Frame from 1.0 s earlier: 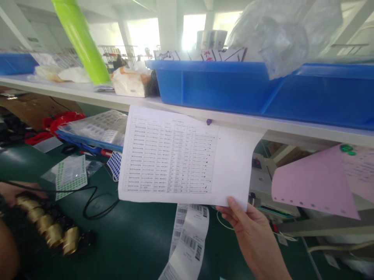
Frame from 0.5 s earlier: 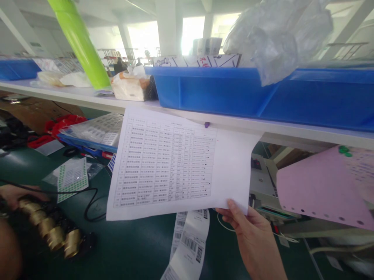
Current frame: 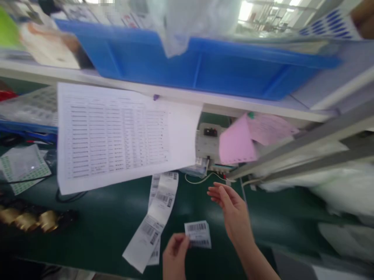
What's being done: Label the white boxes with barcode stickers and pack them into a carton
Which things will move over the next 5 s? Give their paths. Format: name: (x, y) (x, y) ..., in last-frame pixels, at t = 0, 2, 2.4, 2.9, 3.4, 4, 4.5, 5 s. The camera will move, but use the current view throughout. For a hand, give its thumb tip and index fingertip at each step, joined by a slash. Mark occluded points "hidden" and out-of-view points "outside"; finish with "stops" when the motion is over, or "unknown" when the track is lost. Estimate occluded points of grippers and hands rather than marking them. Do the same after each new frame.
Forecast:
right hand: (219, 189)/(213, 187) outside outside outside outside outside outside outside

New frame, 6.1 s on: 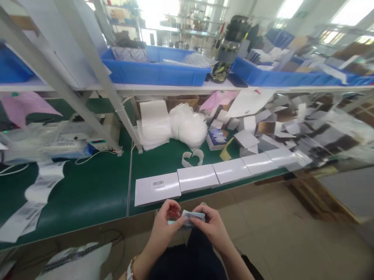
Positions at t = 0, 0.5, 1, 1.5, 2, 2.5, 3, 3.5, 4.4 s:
label strip with light blue backing: (188, 219) (218, 190) (208, 183) (203, 174) (204, 178) (204, 177) (205, 174) (203, 177) hidden
white barcode sticker: hidden (212, 187) (204, 181) (200, 173) (201, 176) (199, 174) (202, 174) (199, 175) (197, 174)
left hand: (187, 218)/(181, 212) (213, 182)/(211, 189) (202, 174)/(203, 180) (199, 168)/(197, 171) (200, 169)/(199, 175) (198, 168)/(200, 174) (201, 167)/(199, 173) (196, 171)/(195, 174) (202, 176)/(205, 165)
right hand: (189, 218)/(192, 220) (217, 180)/(213, 186) (208, 174)/(205, 178) (204, 167)/(202, 171) (203, 169)/(202, 175) (203, 169)/(203, 177) (203, 166)/(201, 170) (203, 168)/(202, 175) (203, 171)/(203, 179)

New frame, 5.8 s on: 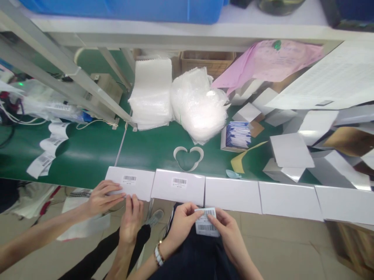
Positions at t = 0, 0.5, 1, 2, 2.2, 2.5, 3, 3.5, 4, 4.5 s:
label strip with light blue backing: (206, 222) (245, 221) (248, 218) (242, 216) (241, 215) (240, 215) (290, 231) (315, 219) (307, 219) (309, 220)
white barcode sticker: (206, 214) (241, 202) (242, 191) (237, 189) stops
white barcode sticker: hidden hidden hidden hidden hidden (237, 203) (282, 214) (305, 203) (300, 192) (299, 193)
white barcode sticker: hidden hidden hidden hidden hidden (244, 216) (300, 234) (326, 219) hidden hidden
left hand: (204, 211)/(199, 218) (241, 201)/(236, 207) (249, 207)/(257, 198) (248, 203)/(251, 194) (247, 203)/(252, 193) (229, 200)/(238, 188) (282, 214)/(272, 223) (311, 200)/(299, 209) (313, 207)/(317, 202) (315, 209)/(325, 199)
right hand: (209, 215)/(205, 211) (248, 207)/(241, 205) (245, 197)/(240, 201) (244, 197)/(237, 200) (244, 197)/(237, 201) (240, 206)/(239, 212) (294, 219)/(279, 213) (316, 203)/(304, 206) (307, 196)/(295, 200) (306, 198)/(294, 199)

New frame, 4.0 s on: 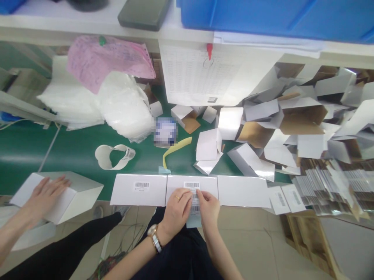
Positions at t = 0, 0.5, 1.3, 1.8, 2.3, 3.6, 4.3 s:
label strip with light blue backing: (194, 210) (195, 211) (191, 212) (217, 215) (250, 208) (255, 208) (268, 234)
white barcode sticker: hidden hidden (192, 199) (216, 204) (243, 193) (242, 187) (240, 188)
left hand: (189, 200)/(194, 195) (191, 201)/(200, 192) (185, 196)/(194, 186) (216, 205)/(207, 209) (245, 192)/(240, 202) (250, 199)/(258, 189) (258, 205)/(255, 196)
right hand: (198, 189)/(195, 193) (197, 191)/(194, 193) (193, 198)/(192, 203) (222, 208)/(218, 204) (254, 195)/(249, 197) (255, 189)/(248, 193) (273, 228)/(271, 228)

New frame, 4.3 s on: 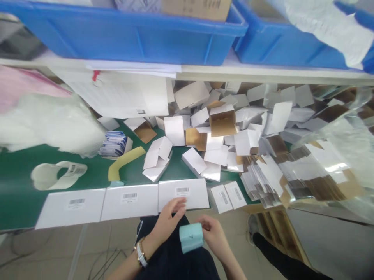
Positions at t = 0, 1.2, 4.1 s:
label strip with light blue backing: (191, 237) (114, 186) hidden
left hand: (185, 209)/(188, 201) (19, 212)/(38, 213) (81, 256)/(87, 252)
right hand: (197, 230)/(196, 231) (108, 177)/(113, 179) unknown

